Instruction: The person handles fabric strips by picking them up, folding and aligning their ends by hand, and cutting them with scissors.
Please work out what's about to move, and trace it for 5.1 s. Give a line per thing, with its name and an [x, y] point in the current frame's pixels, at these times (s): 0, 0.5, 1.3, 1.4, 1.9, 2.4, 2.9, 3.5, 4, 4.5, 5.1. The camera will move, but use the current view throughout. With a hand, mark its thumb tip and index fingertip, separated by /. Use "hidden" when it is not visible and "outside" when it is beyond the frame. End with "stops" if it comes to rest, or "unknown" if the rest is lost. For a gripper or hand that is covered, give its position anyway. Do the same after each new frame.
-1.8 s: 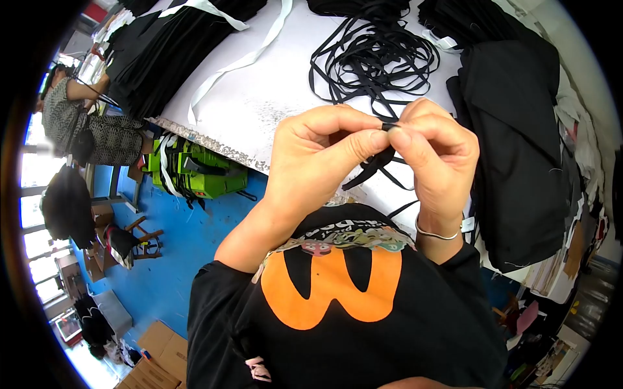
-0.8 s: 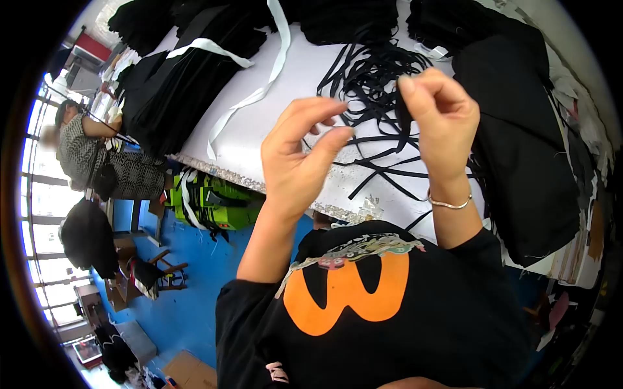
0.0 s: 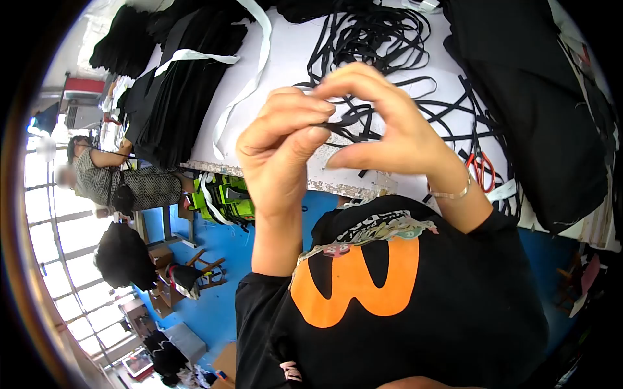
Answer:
red-handled scissors: [477, 160] [477, 160] [477, 160] [477, 160] [475, 158] [473, 155] [472, 153] [474, 160] [481, 154] [410, 155] [402, 144]
black fabric strip: [343, 131] [304, 99] [290, 104] [287, 105] [288, 120] [311, 125] [319, 125] [316, 131] stops
left hand: [325, 133]/[322, 119] [159, 122]/[166, 113] [185, 124]/[192, 117] [184, 127]/[189, 120] [201, 134]/[205, 129] [244, 138]/[245, 133] [244, 145]/[248, 142] [245, 151]/[248, 147] [241, 153]/[244, 151] unknown
right hand: [331, 153]/[325, 104] [384, 150]/[382, 136] [418, 120]/[413, 113] [421, 113]/[416, 105] [426, 121]/[426, 126] [442, 127]/[445, 120] [472, 159]/[484, 148] [478, 167]/[487, 168] [487, 146]/[469, 165] [417, 133]/[405, 170] [408, 126]/[393, 157]

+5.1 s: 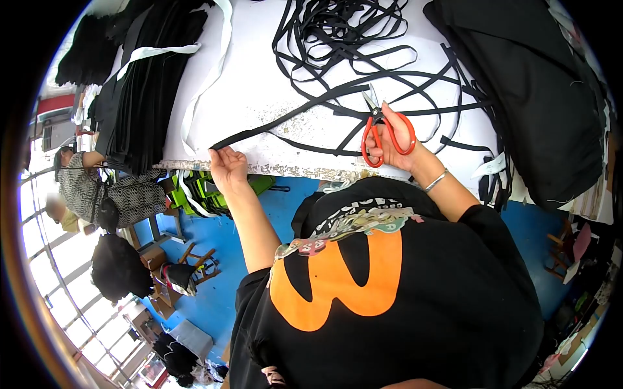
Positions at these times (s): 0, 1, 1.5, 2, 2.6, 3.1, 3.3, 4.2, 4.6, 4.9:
red-handled scissors: [382, 124] [422, 97] [452, 114] [474, 111] [476, 109] [443, 115] [429, 127] stops
black fabric strip: [290, 115] [305, 92] [314, 104] [317, 85] [283, 99] [179, 149] [189, 145] [253, 104] [257, 115] [308, 113]
left hand: [210, 151]/[213, 149] [185, 157]/[189, 151] [173, 155]/[178, 148] [165, 161]/[169, 153] [160, 162]/[165, 152] [137, 149]/[139, 134] [163, 138]/[154, 122] [224, 81]/[227, 67] [231, 80]/[232, 66] [299, 86]/[293, 63]
right hand: [388, 102]/[373, 137] [456, 108]/[391, 104] [492, 142]/[411, 113] [513, 134]/[437, 113] [485, 109]/[454, 131] [443, 122]/[457, 114] [418, 91]/[422, 72] [320, 91]/[311, 85] [403, 47]/[407, 37] [355, 86]/[345, 52]

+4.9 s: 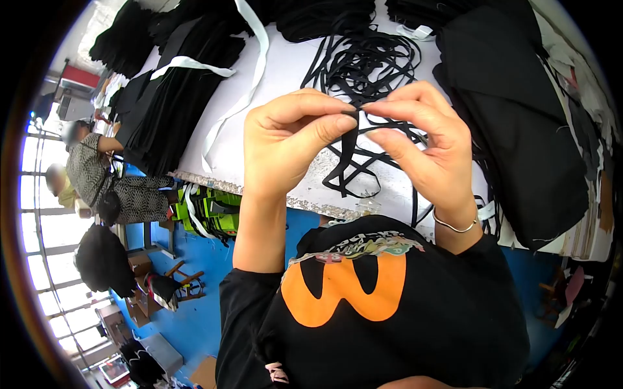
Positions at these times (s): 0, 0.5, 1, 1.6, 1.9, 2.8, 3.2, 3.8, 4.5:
black fabric strip: [349, 144] [361, 150] [326, 154] [319, 144] [307, 150] [356, 106] [351, 110] [366, 115] [371, 118]
left hand: [346, 125]/[345, 110] [370, 150]/[359, 112] [328, 125]/[334, 119] [334, 105]/[336, 95] [321, 113]/[327, 101] [286, 178]/[299, 177] [261, 177]/[263, 170] [248, 170]/[244, 163] [252, 175]/[247, 169]
right hand: [379, 131]/[377, 109] [377, 139]/[382, 138] [418, 136]/[425, 127] [331, 123]/[327, 108] [318, 122]/[318, 118] outside [516, 18]/[506, 18] [523, 53]/[515, 50] [536, 61]/[530, 57]

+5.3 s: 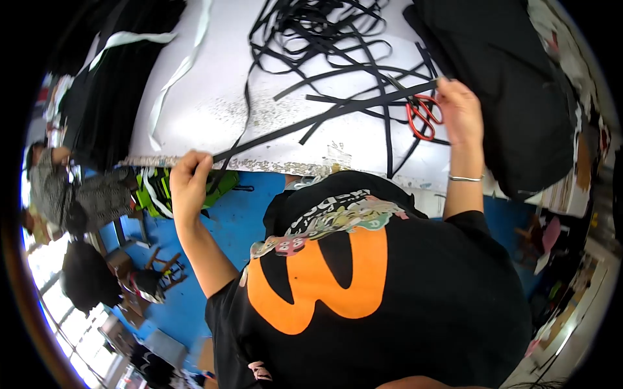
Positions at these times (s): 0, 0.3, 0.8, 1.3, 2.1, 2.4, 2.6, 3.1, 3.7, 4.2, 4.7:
red-handled scissors: [417, 107] [417, 103] [416, 105] [444, 114] [409, 144] [406, 141] [406, 137] [412, 124] [436, 128] hidden hidden
black fabric strip: [326, 116] [314, 144] [311, 144] [310, 143] [308, 143] [309, 142] [308, 141] [312, 119] [286, 116] [277, 119] [271, 115]
left hand: [208, 159]/[208, 165] [222, 167]/[221, 171] [222, 162]/[222, 166] [222, 162]/[223, 165] [224, 160]/[224, 163] [224, 160]/[224, 165] [223, 161]/[223, 165] [218, 159]/[219, 162] [193, 148]/[191, 152] [179, 94]/[183, 88] [150, 59]/[146, 29]
right hand: [441, 80]/[443, 90] [430, 112]/[435, 109] [431, 124]/[435, 112] [433, 127]/[435, 126] [428, 136]/[412, 166] [427, 133]/[410, 162] [426, 128]/[410, 158] [439, 128]/[406, 143] [422, 127]/[438, 137] [343, 68]/[334, 24] [234, 44]/[248, 38]

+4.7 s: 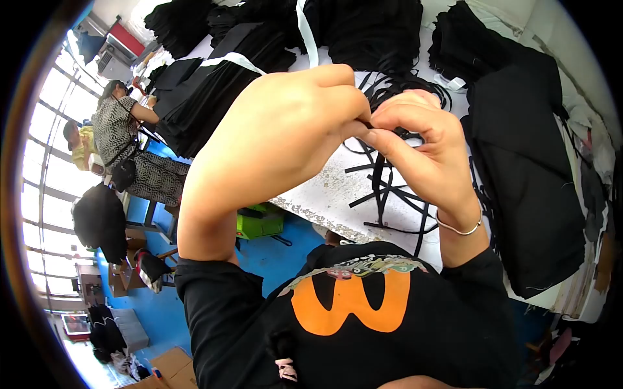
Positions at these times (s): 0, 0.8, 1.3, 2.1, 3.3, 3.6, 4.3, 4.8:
black fabric strip: [378, 165] [389, 139] [383, 148] [382, 154] [388, 163] [389, 164] [399, 141] [426, 131]
left hand: [344, 124]/[351, 115] [379, 144]/[377, 129] [385, 151]/[367, 125] [388, 151]/[375, 133] [385, 157]/[384, 136] [383, 162]/[379, 138] [381, 135]/[389, 121] [357, 191]/[357, 189]
right hand: [372, 136]/[376, 135] [389, 127]/[393, 121] [381, 141]/[382, 131] [379, 147]/[379, 135] [385, 153]/[389, 145] [384, 154]/[390, 147] [408, 123]/[410, 118] [504, 77]/[492, 70]

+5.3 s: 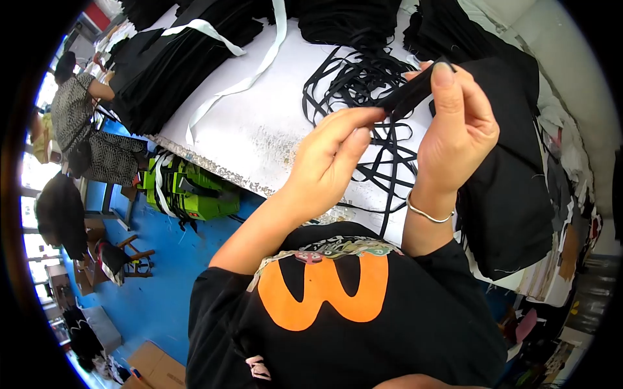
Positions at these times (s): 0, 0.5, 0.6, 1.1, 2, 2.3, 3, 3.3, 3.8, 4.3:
black fabric strip: [401, 102] [389, 109] [384, 109] [356, 117] [371, 137] [386, 140] [383, 129] [393, 121] [412, 120] [394, 134]
left hand: [369, 136]/[377, 122] [366, 126]/[367, 135] [367, 132]/[365, 129] [377, 122]/[370, 92] [374, 121]/[381, 112] [389, 125]/[396, 119] [385, 116]/[392, 124] [389, 145]/[391, 152] [328, 157]/[337, 167] [362, 161]/[360, 110]
right hand: [441, 72]/[430, 70] [433, 82]/[424, 82] [420, 85]/[418, 85] [369, 93]/[381, 96] [387, 108]/[384, 102] [406, 108]/[400, 108] [411, 113]/[415, 101] [424, 80]/[428, 98] [531, 77]/[526, 74] [447, 68]/[454, 79]

